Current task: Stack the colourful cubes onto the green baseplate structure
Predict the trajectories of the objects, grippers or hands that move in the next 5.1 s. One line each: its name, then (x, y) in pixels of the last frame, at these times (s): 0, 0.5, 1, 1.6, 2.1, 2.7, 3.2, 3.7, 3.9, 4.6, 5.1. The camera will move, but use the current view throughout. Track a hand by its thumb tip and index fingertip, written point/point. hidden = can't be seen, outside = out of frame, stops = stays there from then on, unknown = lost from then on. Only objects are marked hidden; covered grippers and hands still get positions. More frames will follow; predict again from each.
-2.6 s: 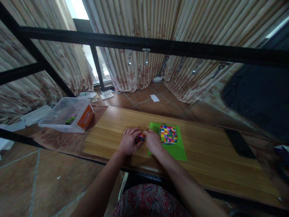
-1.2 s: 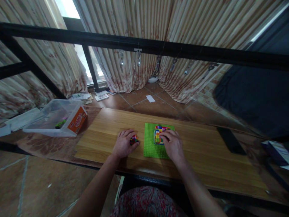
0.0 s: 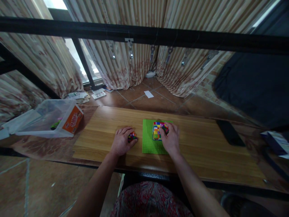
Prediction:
small building cube: hidden hidden (137, 139) (147, 137) (157, 130) (157, 130) (158, 131) (157, 131) hidden hidden hidden
small building cube: hidden hidden hidden hidden hidden hidden hidden hidden hidden (135, 137) (147, 139)
left hand: (136, 140)/(135, 132) (136, 140)/(135, 132) (135, 142)/(136, 132) (132, 141)/(135, 132) (132, 141)/(135, 132) (132, 141)/(135, 132) (133, 140)/(135, 132) (133, 140)/(135, 132) (133, 140)/(135, 133) (131, 137)/(134, 133) (130, 138)/(134, 133)
right hand: (161, 128)/(164, 123) (162, 128)/(163, 124) (138, 140)/(136, 141) (148, 137)/(145, 137) (159, 131)/(155, 132) (159, 131)/(156, 133) (159, 132)/(155, 133) (161, 133)/(156, 131) (154, 139)/(149, 137) (136, 139)/(135, 139) (148, 139)/(146, 141)

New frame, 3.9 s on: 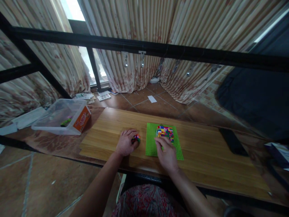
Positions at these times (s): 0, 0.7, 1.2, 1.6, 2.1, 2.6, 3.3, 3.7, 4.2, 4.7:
small building cube: hidden (139, 139) (151, 141) (160, 134) (160, 134) (161, 135) hidden hidden hidden hidden
small building cube: hidden hidden hidden hidden hidden hidden hidden (139, 136) (141, 142) (159, 139)
right hand: (158, 142)/(153, 139) (140, 141)/(139, 141) (152, 142)/(150, 143) (161, 134)/(158, 135) (162, 135)/(158, 135) (162, 136)/(158, 135) (147, 148)/(143, 147) (142, 139)/(138, 138) (142, 142)/(141, 145) (161, 140)/(157, 140)

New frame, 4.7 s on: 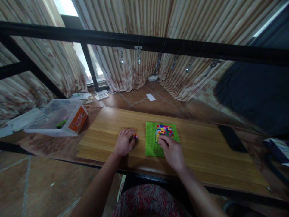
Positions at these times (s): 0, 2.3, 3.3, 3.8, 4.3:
small building cube: hidden hidden (135, 137) (145, 141) (175, 136)
left hand: (134, 139)/(137, 135) (124, 132)/(127, 127) (136, 145)/(131, 130) (138, 143)/(136, 133) (137, 142)/(135, 132)
right hand: (160, 140)/(156, 139) (155, 167)/(150, 166) (136, 138)/(135, 139) (146, 142)/(143, 145) (176, 137)/(173, 135)

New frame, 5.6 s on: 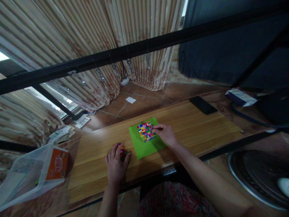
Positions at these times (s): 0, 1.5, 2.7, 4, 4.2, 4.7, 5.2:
left hand: (128, 154)/(122, 145) (119, 144)/(119, 143) (151, 133)/(152, 124) (151, 133)/(153, 128) (151, 132)/(152, 128) (152, 133)/(156, 128) (153, 132)/(155, 128)
right hand: (153, 130)/(152, 129) (177, 123)/(176, 121) stops

